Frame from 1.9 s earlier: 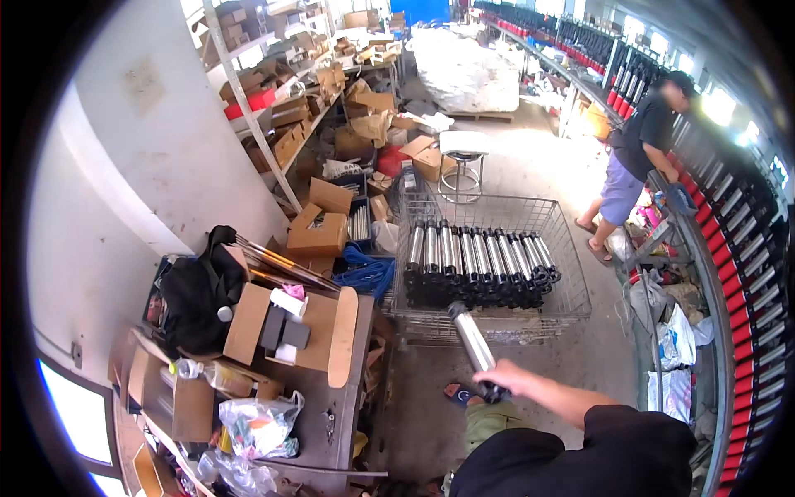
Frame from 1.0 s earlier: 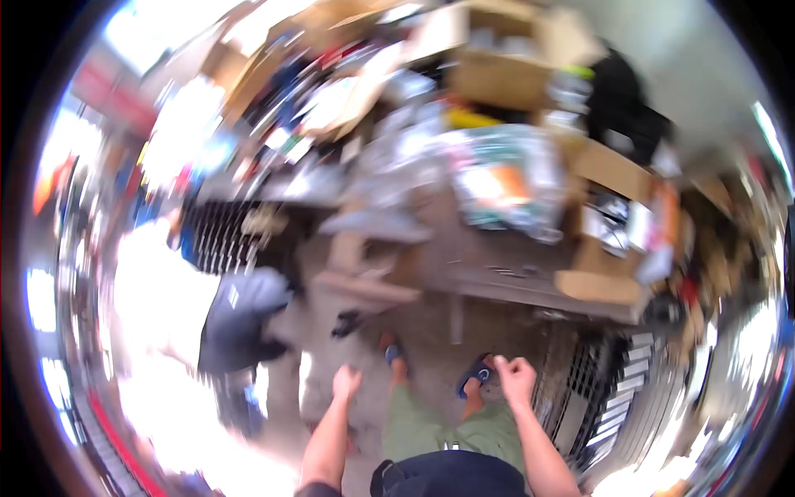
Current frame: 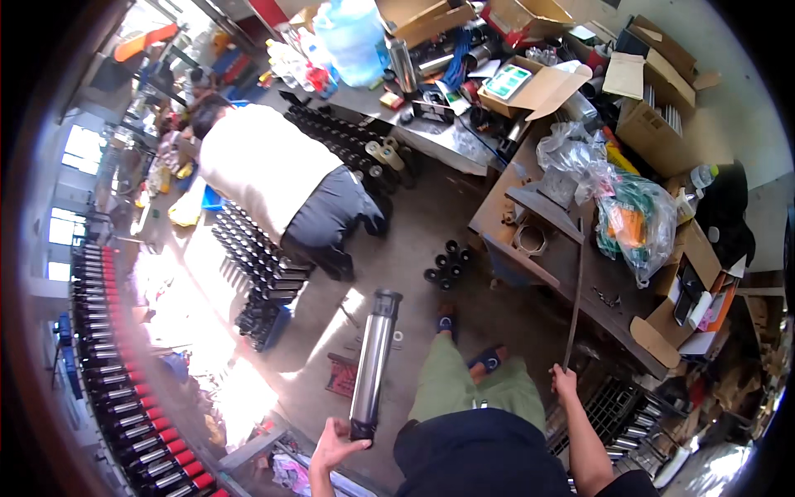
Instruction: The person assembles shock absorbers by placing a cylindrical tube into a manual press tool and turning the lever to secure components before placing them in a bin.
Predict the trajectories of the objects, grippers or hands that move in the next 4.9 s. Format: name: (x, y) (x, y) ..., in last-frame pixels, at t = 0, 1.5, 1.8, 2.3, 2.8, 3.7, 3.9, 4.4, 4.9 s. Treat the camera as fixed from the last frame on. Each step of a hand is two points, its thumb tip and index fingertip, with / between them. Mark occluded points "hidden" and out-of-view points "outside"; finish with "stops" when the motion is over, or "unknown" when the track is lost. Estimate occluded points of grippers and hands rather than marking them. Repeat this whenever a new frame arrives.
steel cylinder with black end caps: (371, 367) (567, 210) (566, 203) (552, 200) (527, 231) (565, 211) stops
long metal lever rod: (575, 304) (652, 303) (647, 230) (588, 302) (616, 256) (633, 221) (590, 155) (573, 121) (566, 115)
left hand: (362, 435)/(345, 422) (581, 231)/(597, 194) (585, 220)/(594, 189) (584, 209)/(584, 176) (615, 213)/(603, 176) (573, 237)/(549, 258) (492, 183)/(491, 174) (417, 91)/(415, 62) (463, 73)/(465, 69)
right hand: (555, 366)/(551, 373) (658, 398)/(661, 404) (698, 327)/(709, 326) (562, 468)/(581, 439) (342, 176)/(344, 170) (694, 165)/(691, 165) (677, 118)/(674, 106) (691, 182)/(682, 195) (690, 225)/(676, 233)

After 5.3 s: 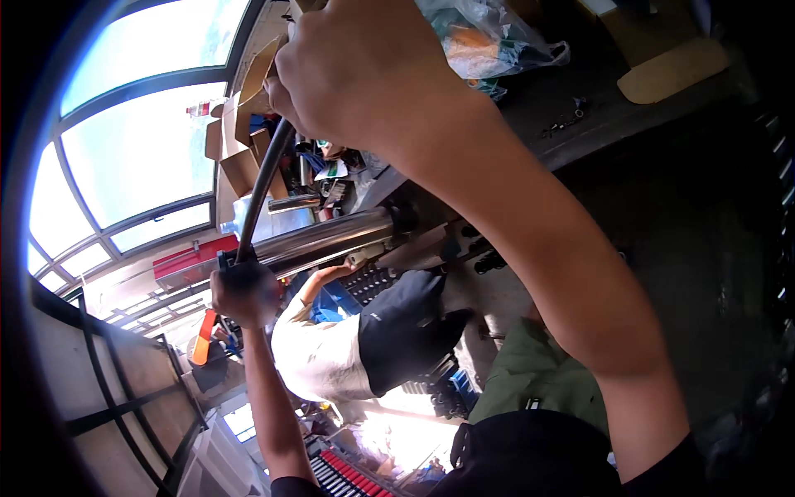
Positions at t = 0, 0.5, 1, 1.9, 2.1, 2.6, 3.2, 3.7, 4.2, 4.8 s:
steel cylinder with black end caps: (320, 242) (320, 242) (320, 242) (320, 242) (320, 242) (320, 242) (318, 243) (226, 406) (230, 406) (261, 367)
long metal lever rod: (263, 186) (294, 195) (293, 197) (320, 186) (330, 162) (310, 202) (382, 152) (561, 217) (510, 183) (478, 163)
left hand: (244, 260)/(234, 272) (236, 266)/(241, 280) (242, 248)/(241, 259) (261, 278)/(258, 274) (274, 291)/(272, 295) (242, 249)/(244, 254) (310, 210)/(322, 203) (244, 404)/(250, 345) (241, 391)/(256, 348) (271, 360)/(281, 318)
right hand: (293, 83)/(327, 77) (367, 20)/(417, 8) (385, 25)/(459, 19) (445, 19)/(461, 22) outside (453, 53)/(517, 68) (545, 51)/(588, 75) (603, 238)/(618, 259) (526, 195)/(539, 208) (588, 223)/(595, 228)

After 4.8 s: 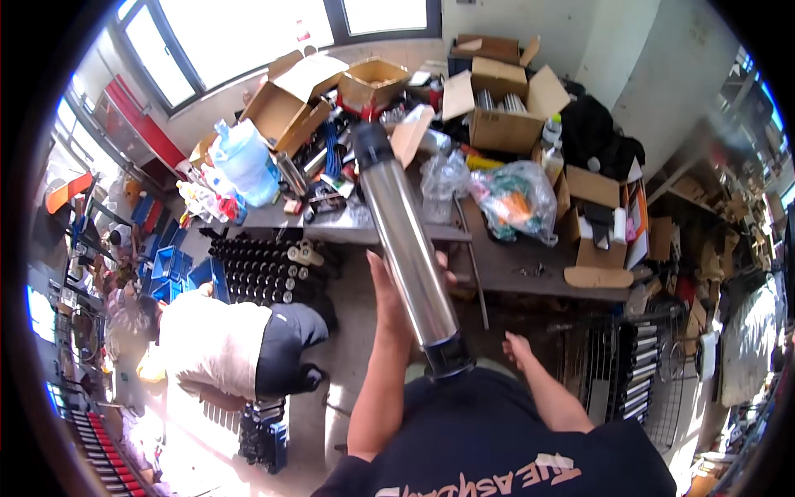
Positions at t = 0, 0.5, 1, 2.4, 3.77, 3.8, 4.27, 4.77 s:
steel cylinder with black end caps: (409, 248) (422, 260) (398, 250) (389, 236) (659, 397) (662, 392) hidden hidden
left hand: (369, 253)/(426, 235) (388, 245)/(432, 256) (357, 247)/(420, 228) (358, 243)/(404, 237) (572, 347)/(564, 354) (568, 348)/(560, 355) (510, 338)/(502, 336) (410, 359)/(406, 363)
right hand: (505, 332)/(505, 339) (523, 373)/(525, 379) (516, 355)/(518, 360) (510, 368)/(515, 369) (657, 395)/(652, 406) (664, 388)/(661, 400) unknown

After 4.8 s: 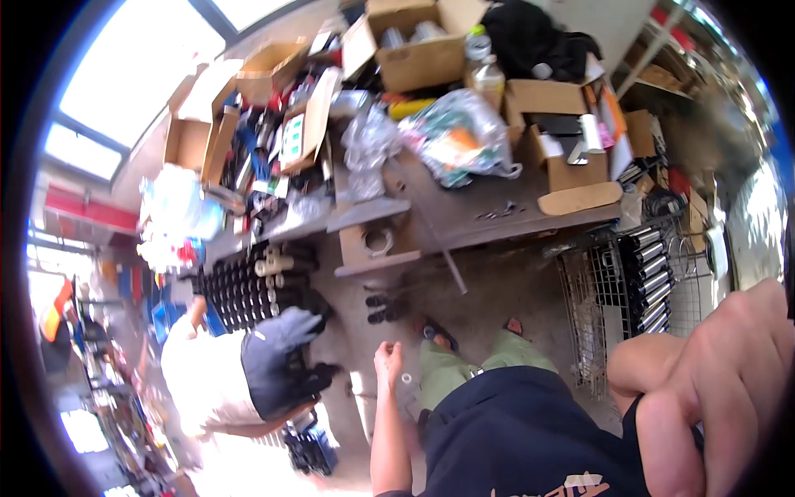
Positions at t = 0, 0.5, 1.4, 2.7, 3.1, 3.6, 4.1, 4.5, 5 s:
steel cylinder with black end caps: hidden (379, 316) (359, 399) (350, 207) (349, 208) (349, 211) (348, 214) (328, 211) (318, 224)
long metal lever rod: (435, 234) (432, 228) (427, 218) (468, 227) (412, 176) (384, 161) (361, 149) (249, 318) (353, 119)
left hand: (398, 342)/(396, 346) (388, 329)/(376, 327) (383, 430)/(372, 419) (372, 228)/(364, 194) (367, 220)/(363, 179) (383, 193)/(349, 172) (365, 187)/(332, 179) (338, 185)/(308, 194) (329, 194)/(298, 198)
right hand: (705, 485)/(699, 471) (363, 240)/(374, 245) (463, 269)/(468, 271) (541, 315)/(552, 328) (549, 224)/(563, 190) (208, 304)/(196, 316) (501, 203)/(502, 177) (360, 388)/(345, 401) (443, 86)/(440, 75)

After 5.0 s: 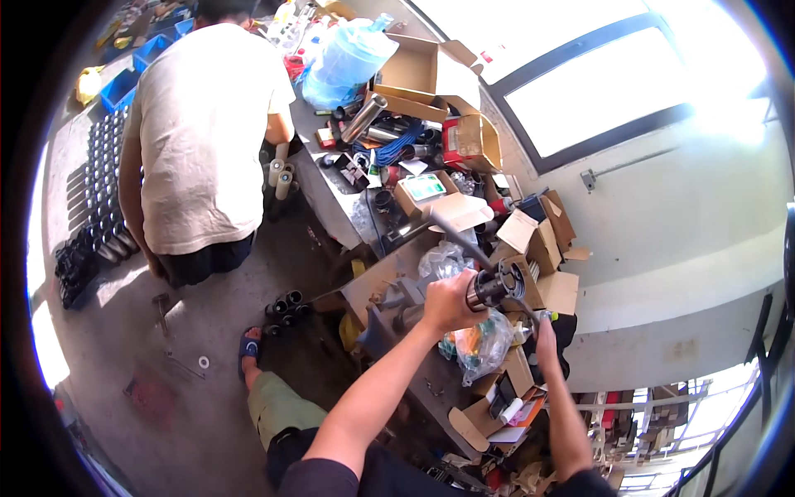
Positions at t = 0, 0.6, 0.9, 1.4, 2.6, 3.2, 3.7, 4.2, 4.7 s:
steel cylinder with black end caps: (460, 301) (475, 308) (472, 306) (476, 307) (472, 311) (472, 311) (472, 311) (472, 311) (461, 283)
long metal lever rod: (491, 267) (504, 269) (502, 274) (508, 327) (481, 291) (508, 280) (511, 281) (497, 350) (488, 345)
left hand: (492, 309)/(484, 282) (503, 311)/(491, 289) (497, 310)/(486, 286) (501, 309)/(489, 285) (448, 314)/(448, 307) (447, 199)/(451, 191) (456, 190)/(458, 183) (478, 231)/(501, 205) (466, 296)/(469, 280)
right hand: (539, 335)/(543, 329) (451, 191)/(446, 189) (541, 349)/(547, 339) (437, 423)/(429, 419) (538, 249)/(534, 256) (544, 328)/(533, 328) (550, 328)/(533, 331) (482, 414)/(482, 434) (482, 453)/(482, 470)

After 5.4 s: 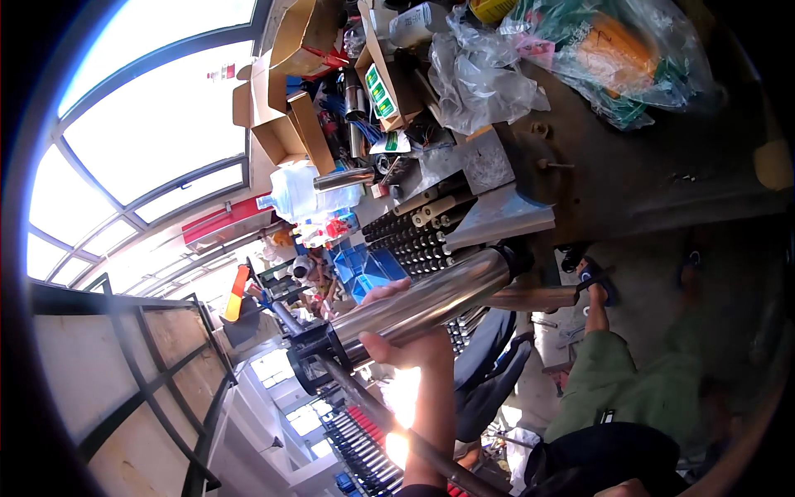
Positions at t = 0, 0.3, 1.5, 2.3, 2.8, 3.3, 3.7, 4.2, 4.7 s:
steel cylinder with black end caps: (410, 311) (400, 327) (416, 309) (416, 309) (416, 309) (416, 309) (416, 309) (422, 252) (457, 360)
long metal lever rod: (366, 404) (419, 399) (385, 378) (320, 233) (405, 302) (359, 280) (421, 272) (344, 404) (682, 239)
left hand: (354, 342)/(381, 291) (375, 331)/(384, 288) (424, 438)/(432, 421) (330, 335)/(336, 332) (316, 239)/(302, 243) (303, 216)/(295, 213) (311, 213)/(295, 201) (419, 278)/(405, 229) (467, 365)/(462, 346)
right hand: outside outside (315, 234)/(280, 236) outside unknown

